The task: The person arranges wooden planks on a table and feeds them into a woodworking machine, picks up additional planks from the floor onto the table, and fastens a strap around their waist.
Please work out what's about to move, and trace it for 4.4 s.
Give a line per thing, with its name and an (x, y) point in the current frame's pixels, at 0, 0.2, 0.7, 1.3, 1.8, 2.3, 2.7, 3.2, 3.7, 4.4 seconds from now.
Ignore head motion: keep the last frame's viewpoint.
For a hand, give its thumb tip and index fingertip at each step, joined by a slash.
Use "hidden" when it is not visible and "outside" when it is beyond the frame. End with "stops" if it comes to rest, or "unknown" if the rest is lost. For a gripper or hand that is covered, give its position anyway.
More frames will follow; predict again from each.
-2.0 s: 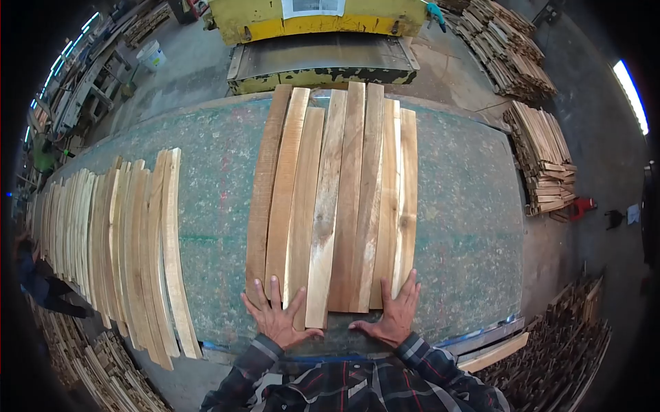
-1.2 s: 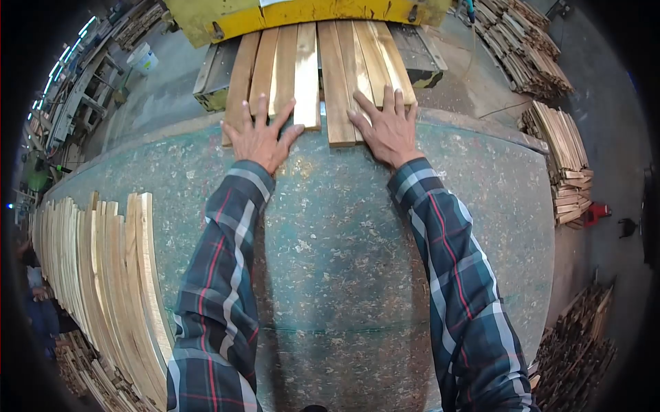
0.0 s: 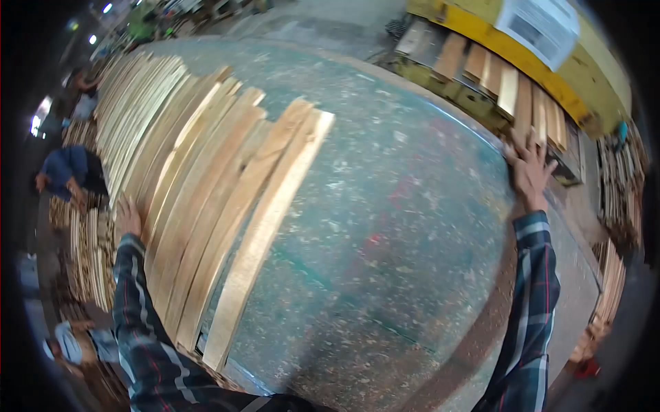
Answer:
batch of wooden planks: (222, 201) (227, 204) (224, 216) (175, 253) (140, 286) (153, 278) (158, 258) (209, 94) (280, 27) (256, 10)
left hand: (132, 201)/(123, 192) (145, 193)/(138, 188) (159, 203)/(150, 200) (155, 195)/(154, 186) (137, 340)/(130, 298) (161, 346)/(165, 322) (160, 331)/(154, 286) (187, 237)/(196, 183) (260, 106)/(275, 67) (227, 92)/(236, 66)
right hand: (506, 150)/(514, 131) (501, 140)/(515, 122) (247, 343)/(270, 309) (178, 322)/(214, 309) (163, 381)/(181, 373) (172, 366)/(174, 349) (179, 372)/(206, 374) (218, 271)/(258, 234) (295, 107)/(349, 74) (253, 90)/(294, 61)

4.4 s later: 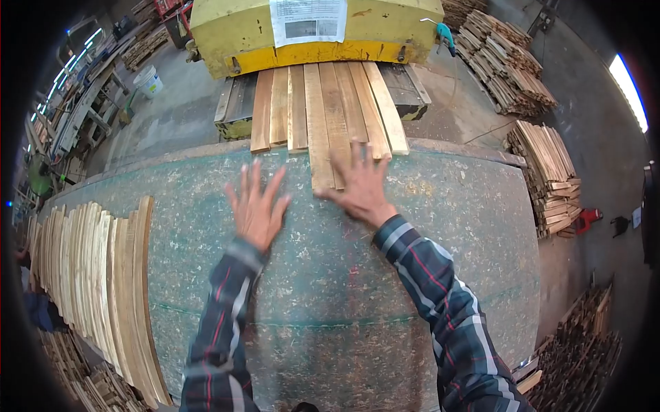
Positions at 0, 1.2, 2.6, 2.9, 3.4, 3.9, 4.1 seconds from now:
batch of wooden planks: (325, 113) (246, 94) (246, 94) (246, 94) (246, 94) hidden hidden
batch of wooden planks: (119, 294) (119, 294) (173, 294) (257, 310) (288, 330) (287, 317) (286, 306)
left hand: (288, 197)/(280, 170) (211, 326)/(189, 305) (129, 313)/(113, 316) (207, 332)/(171, 325) outside outside/(302, 411) outside/(234, 383)
right hand: (317, 187)/(333, 150) (254, 310)/(265, 274) (298, 383)/(307, 355) (307, 387)/(333, 354) outside outside/(377, 396) outside/(365, 396)

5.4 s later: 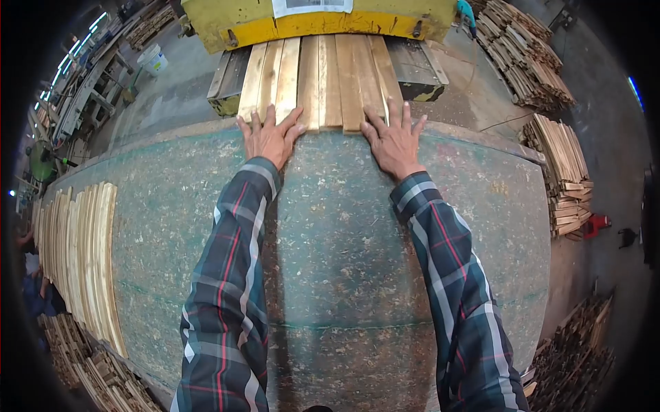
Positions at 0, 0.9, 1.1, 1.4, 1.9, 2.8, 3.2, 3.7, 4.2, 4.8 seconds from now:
batch of wooden planks: (320, 82) (301, 52) (301, 52) (301, 52) (301, 52) (301, 52) hidden hidden hidden hidden
batch of wooden planks: (91, 263) (91, 263) (91, 263) (105, 271) (109, 269) (180, 265) (243, 308) (242, 332) (237, 298) (227, 92)
left hand: (302, 126)/(298, 108) (231, 385)/(211, 366) (153, 370)/(132, 357) (88, 322)/(81, 318) (85, 312)/(82, 316) (129, 292)/(116, 292) (177, 322)/(161, 308) (199, 363)/(177, 338) outside/(224, 377) (209, 155)/(203, 128)
right hand: (364, 126)/(368, 108) (281, 372)/(285, 347) (280, 373)/(280, 351) (280, 363)/(293, 342) (274, 362)/(287, 339) (249, 385)/(267, 357) (313, 403)/(344, 375) outside/(347, 398) outside/(343, 392) (277, 142)/(307, 109)

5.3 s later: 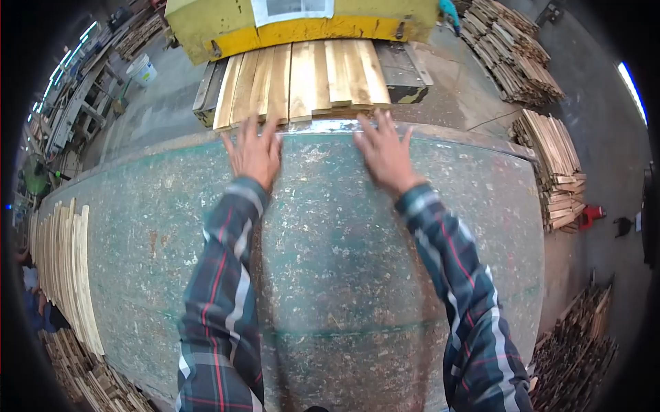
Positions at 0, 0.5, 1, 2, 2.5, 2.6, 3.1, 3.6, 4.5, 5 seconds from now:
left hand: (279, 137)/(278, 116) outside outside outside outside outside outside outside outside outside
right hand: (358, 136)/(363, 119) outside outside outside outside outside outside outside outside outside

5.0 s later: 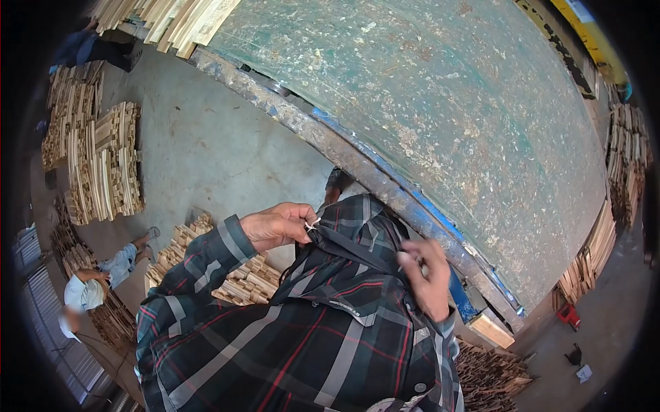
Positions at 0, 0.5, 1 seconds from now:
left hand: (306, 239)/(315, 228) (299, 245)/(307, 228) (295, 215)/(300, 208)
right hand: (400, 257)/(407, 249) (345, 228)/(354, 227) (323, 207)/(328, 202)

